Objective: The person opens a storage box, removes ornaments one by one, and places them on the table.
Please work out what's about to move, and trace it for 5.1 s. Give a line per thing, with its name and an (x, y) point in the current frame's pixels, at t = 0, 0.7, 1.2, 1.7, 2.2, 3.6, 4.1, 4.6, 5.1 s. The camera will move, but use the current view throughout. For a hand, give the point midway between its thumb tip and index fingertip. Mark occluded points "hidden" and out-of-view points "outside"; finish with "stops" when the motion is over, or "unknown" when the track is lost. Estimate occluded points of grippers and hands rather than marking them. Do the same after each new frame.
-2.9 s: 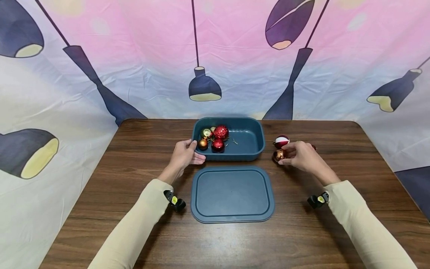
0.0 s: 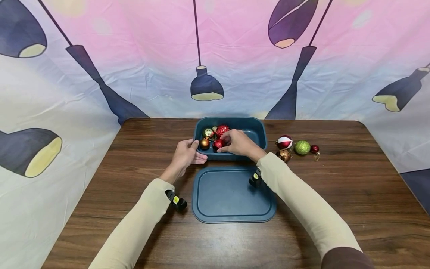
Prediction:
medium shiny red ball ornament: (219, 145) (224, 142) (237, 131) (263, 126) (287, 135) (302, 161) stops
right hand: (213, 145) (218, 142) (233, 132) (258, 128) (284, 135) (297, 162) (302, 154) (287, 134) (255, 126)

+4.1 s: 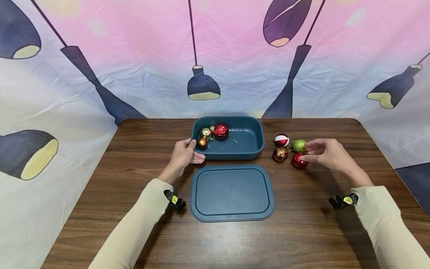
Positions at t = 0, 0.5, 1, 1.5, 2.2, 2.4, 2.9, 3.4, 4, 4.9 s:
large textured red ball ornament: (221, 132) (221, 132) (221, 132) (221, 132) (221, 131) (221, 131) (223, 130) (230, 125) (245, 124) (286, 128)
right hand: (299, 152) (284, 132) (252, 125) (229, 128) (216, 130) (216, 130) (218, 131) (226, 126) (241, 125) (284, 129)

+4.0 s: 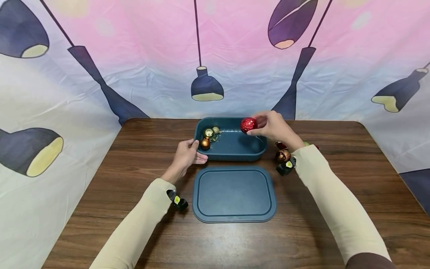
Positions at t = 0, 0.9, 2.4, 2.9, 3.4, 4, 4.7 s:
large textured red ball ornament: (249, 125) (289, 130) (322, 161) stops
right hand: (244, 126) (287, 131) (320, 161) (321, 160) (316, 143) (271, 128) (218, 140)

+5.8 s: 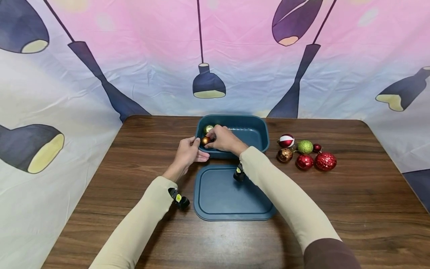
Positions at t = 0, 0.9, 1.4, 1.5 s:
small orange ball ornament: (206, 140) (213, 136) (228, 127) (232, 126)
right hand: (199, 142) (205, 137) (221, 128) (223, 128)

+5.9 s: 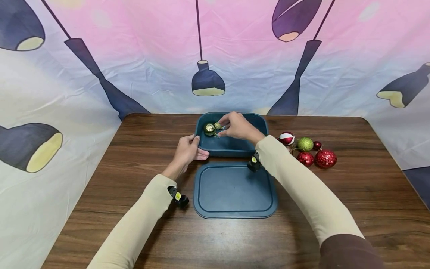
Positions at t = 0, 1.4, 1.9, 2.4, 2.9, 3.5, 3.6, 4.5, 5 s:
shiny gold ball ornament: (209, 129) (207, 135) (211, 132) (219, 126) (237, 124) (259, 127) (265, 128) (296, 161) (296, 171)
right hand: (212, 129) (199, 137) (204, 133) (213, 127) (232, 124) (255, 127) (260, 129) (292, 161) (293, 172)

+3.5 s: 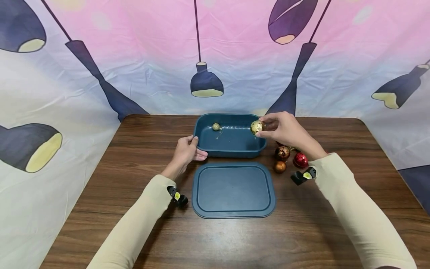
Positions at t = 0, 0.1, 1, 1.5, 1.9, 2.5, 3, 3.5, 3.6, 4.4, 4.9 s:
shiny gold ball ornament: (257, 127) (262, 129) (293, 160) (293, 171) (293, 173) (292, 165) stops
right hand: (253, 127) (258, 129) (289, 161) (290, 172) (289, 174) (291, 167) (275, 143) (241, 134) (236, 134) (214, 131) (209, 129)

